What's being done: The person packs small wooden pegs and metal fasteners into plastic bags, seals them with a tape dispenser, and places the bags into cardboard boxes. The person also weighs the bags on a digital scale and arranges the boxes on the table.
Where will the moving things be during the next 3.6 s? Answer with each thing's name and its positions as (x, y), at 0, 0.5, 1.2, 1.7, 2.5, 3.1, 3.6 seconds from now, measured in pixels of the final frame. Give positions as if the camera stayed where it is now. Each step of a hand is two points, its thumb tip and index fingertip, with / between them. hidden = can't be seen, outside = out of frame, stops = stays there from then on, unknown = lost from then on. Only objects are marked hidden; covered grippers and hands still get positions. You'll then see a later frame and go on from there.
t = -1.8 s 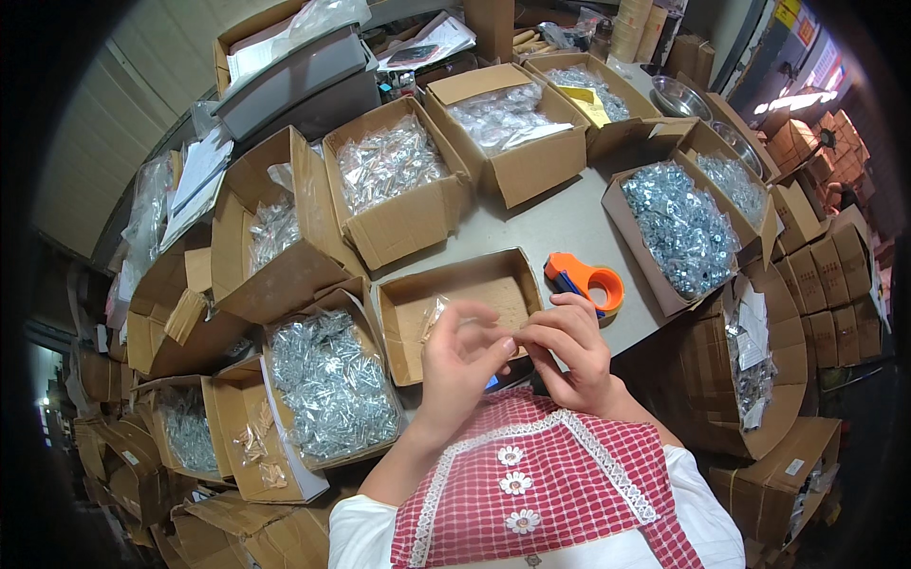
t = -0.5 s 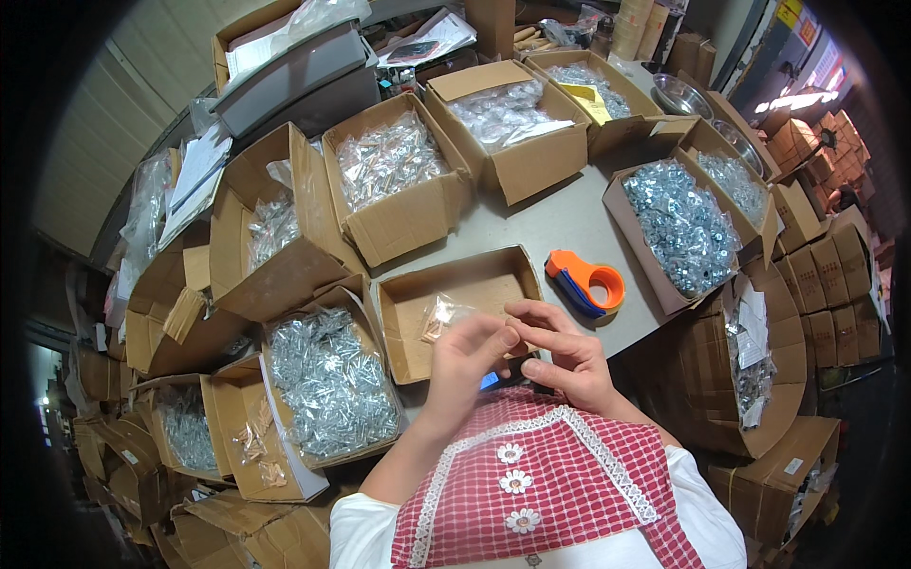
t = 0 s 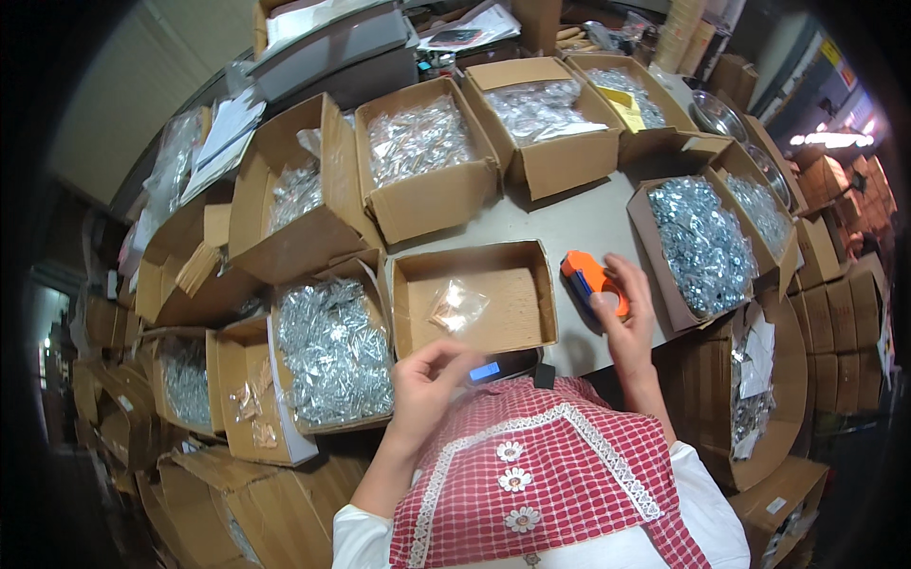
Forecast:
orange and blue tape dispenser: (592, 283) (592, 279) (633, 278) (651, 325) (605, 382) (612, 406) (607, 363)
strip of clear tape: hidden hidden hidden hidden hidden (521, 407) (517, 370)
left hand: (469, 358)/(476, 354) (414, 454)/(430, 477) (457, 470)/(459, 481) (538, 357)/(533, 352) (521, 386)/(516, 382) (504, 409)/(503, 416) (510, 392)/(501, 395)
right hand: (594, 300)/(603, 263) (581, 315)/(598, 298) (651, 294)/(637, 292) (679, 344)/(661, 322) (646, 406)/(645, 375) (658, 427)/(659, 398) (628, 408)/(657, 369)

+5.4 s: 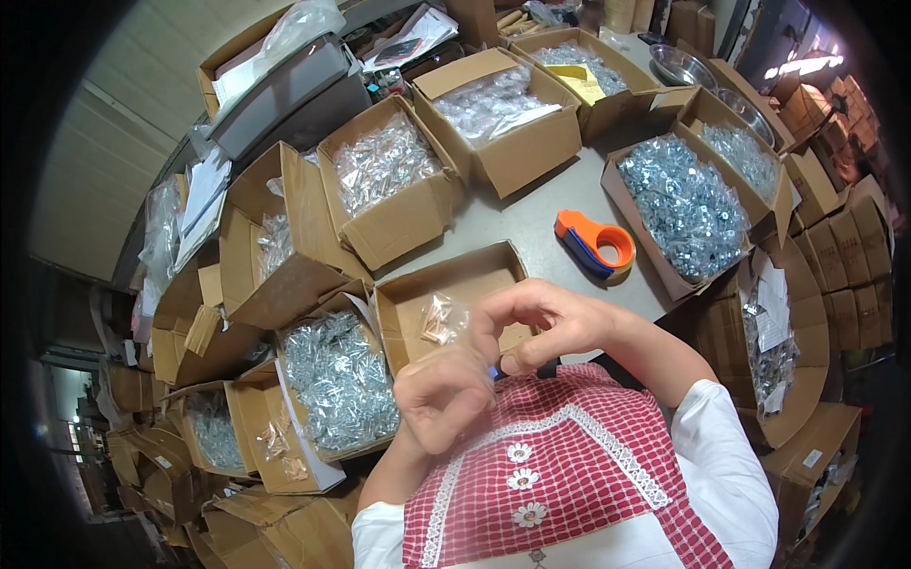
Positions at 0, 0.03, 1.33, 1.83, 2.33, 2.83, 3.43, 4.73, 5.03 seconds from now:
clear bag of wooden pegs: (444, 320) (444, 320) (454, 314) (500, 325) (508, 337) (493, 320) (507, 363) (513, 376) (514, 372)
strip of clear tape: (484, 346) (484, 346) (524, 282) (517, 287) (508, 293) (482, 278) hidden (497, 328) (498, 324)
left hand: (482, 392)/(484, 393) (482, 392)/(484, 392) (441, 307)/(425, 302) (473, 312)/(459, 306) (494, 342)/(455, 288) (472, 332)/(432, 286) (487, 351)/(490, 347) (478, 349)/(502, 333) (477, 345)/(499, 330)
right hand: (512, 368)/(488, 361) (510, 368)/(490, 361) (550, 280)/(550, 271) (521, 288)/(508, 224) (523, 296)/(533, 223) (513, 304)/(515, 222) (508, 349)/(465, 277) (542, 367)/(537, 317) (521, 359)/(535, 310)

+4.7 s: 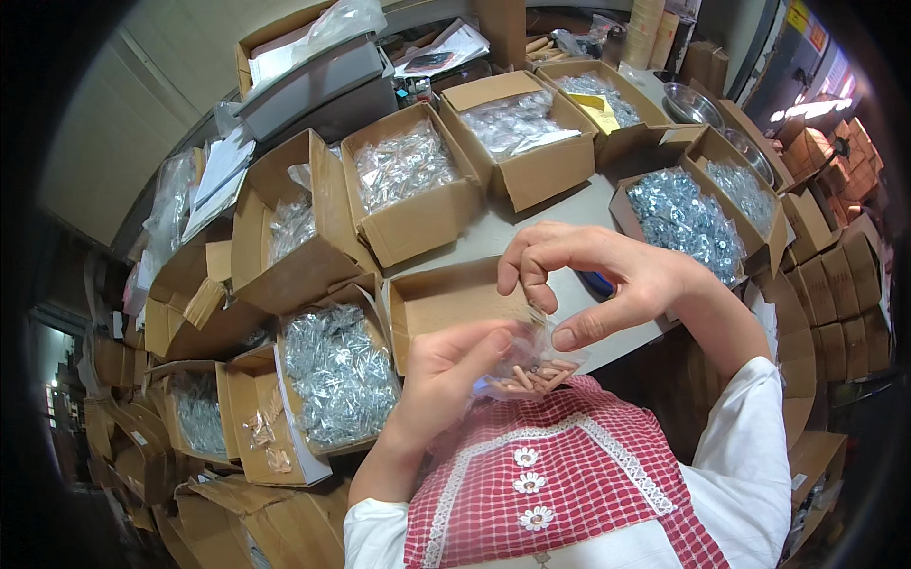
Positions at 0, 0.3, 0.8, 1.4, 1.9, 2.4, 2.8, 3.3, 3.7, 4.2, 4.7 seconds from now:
clear bag of wooden pegs: (531, 367) (532, 363) (536, 364) (532, 368) (531, 368) (523, 367) (510, 346) (514, 336) (514, 333) (519, 343) (525, 347)
left hand: (502, 337)/(522, 326) (502, 332)/(520, 323) (503, 333)/(526, 323) (504, 338)/(527, 325) (511, 345)/(524, 323) (517, 337)/(523, 330) (501, 318)/(512, 315) (501, 323)/(506, 310) (504, 322)/(505, 311) (511, 332)/(512, 318) (513, 337)/(517, 315)
right hand: (567, 352)/(562, 308) (547, 345)/(560, 302) (545, 343)/(564, 300) (546, 343)/(565, 302) (535, 333)/(552, 292) (529, 325)/(527, 265) (541, 352)/(522, 304) (544, 339)/(529, 296) (545, 333)/(527, 301) (532, 337)/(535, 319) (539, 340)/(542, 323)

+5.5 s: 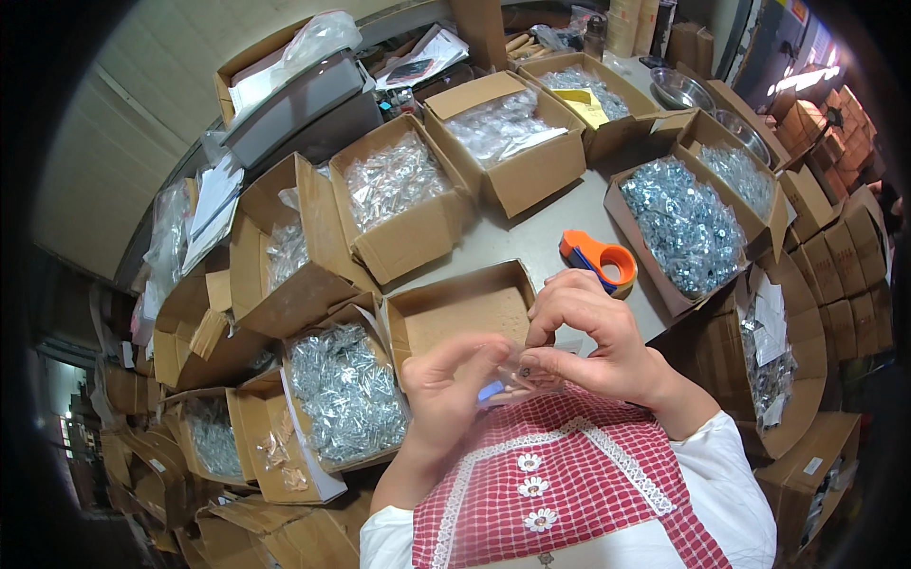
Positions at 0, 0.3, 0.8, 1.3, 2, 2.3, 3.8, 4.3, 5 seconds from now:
orange and blue tape dispenser: (598, 262) (598, 262) (598, 262) (598, 262) (598, 262) (598, 262) (598, 262) (597, 256) (560, 233)
clear bag of wooden pegs: (527, 371) (525, 362) (516, 371) (516, 370) (503, 342) (480, 358) (274, 417) stops
left hand: (502, 350)/(504, 339) (491, 355)/(498, 341) (511, 370)/(508, 359) (509, 366)/(506, 351) (475, 349)/(480, 341) (487, 362)/(480, 344) unknown
right hand: (533, 354)/(545, 341) (541, 356)/(544, 341) (538, 368)/(536, 352) (537, 357)/(536, 343) (528, 329)/(523, 324) (510, 361)/(504, 340) (541, 306)/(542, 291) (603, 286)/(597, 277) (567, 271)/(560, 253)

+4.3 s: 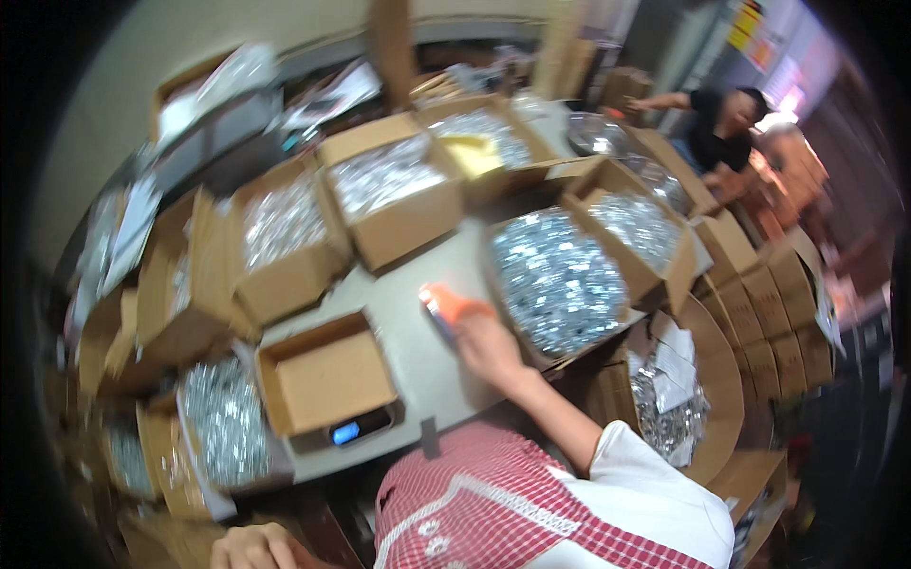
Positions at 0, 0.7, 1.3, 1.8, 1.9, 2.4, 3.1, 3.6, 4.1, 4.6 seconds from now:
orange and blue tape dispenser: (453, 312) (425, 284) stops
small clear plastic screw bag: hidden hidden hidden hidden (173, 392) (181, 388) (160, 385) (313, 395) (478, 379) (453, 387)
bunch of small metal screws: hidden hidden hidden hidden hidden hidden (164, 390) (318, 402) (481, 381) (452, 391)
left hand: outside (214, 425)/(216, 445) (160, 381)/(159, 374) (193, 382)/(196, 396) (192, 384)/(194, 395) (182, 387)/(172, 390) (150, 385)/(151, 391) (297, 377)/(296, 380) (460, 384)/(454, 374) (437, 379)/(430, 376)
right hand: (465, 339)/(460, 329) (438, 321)/(430, 303) (460, 365)/(464, 349) (490, 356)/(493, 339) (490, 356)/(494, 338) (494, 357)/(497, 341) (489, 356)/(490, 337) (425, 368)/(415, 362) (493, 362)/(492, 367) (472, 375)/(470, 373)

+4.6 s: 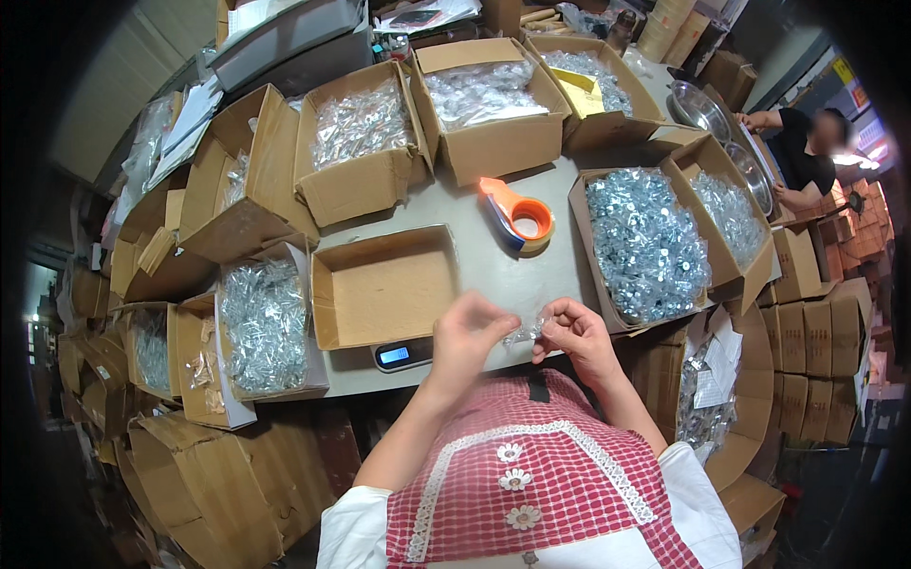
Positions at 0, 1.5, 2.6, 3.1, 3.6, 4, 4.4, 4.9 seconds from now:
small clear plastic screw bag: (527, 330) (538, 316) (528, 322) (531, 321) (538, 337) (544, 347) (506, 368) (497, 379)
bunch of small metal screws: (525, 334) (532, 313) (524, 312) (527, 301) (526, 303) (526, 303) (526, 303) (517, 308)
left hand: (511, 317)/(504, 312) (518, 321)/(531, 327) (519, 308)/(533, 326) (516, 302)/(533, 327) (525, 317)/(534, 325) (532, 337)/(542, 337) (502, 364)/(502, 360) (492, 377)/(492, 371)
right hand: (546, 320)/(543, 318) (564, 304)/(562, 303) (540, 314)/(537, 318) (540, 310)/(543, 322) (548, 316)/(550, 324) (556, 333)/(557, 324) (553, 325)/(563, 306) (548, 319)/(546, 306)

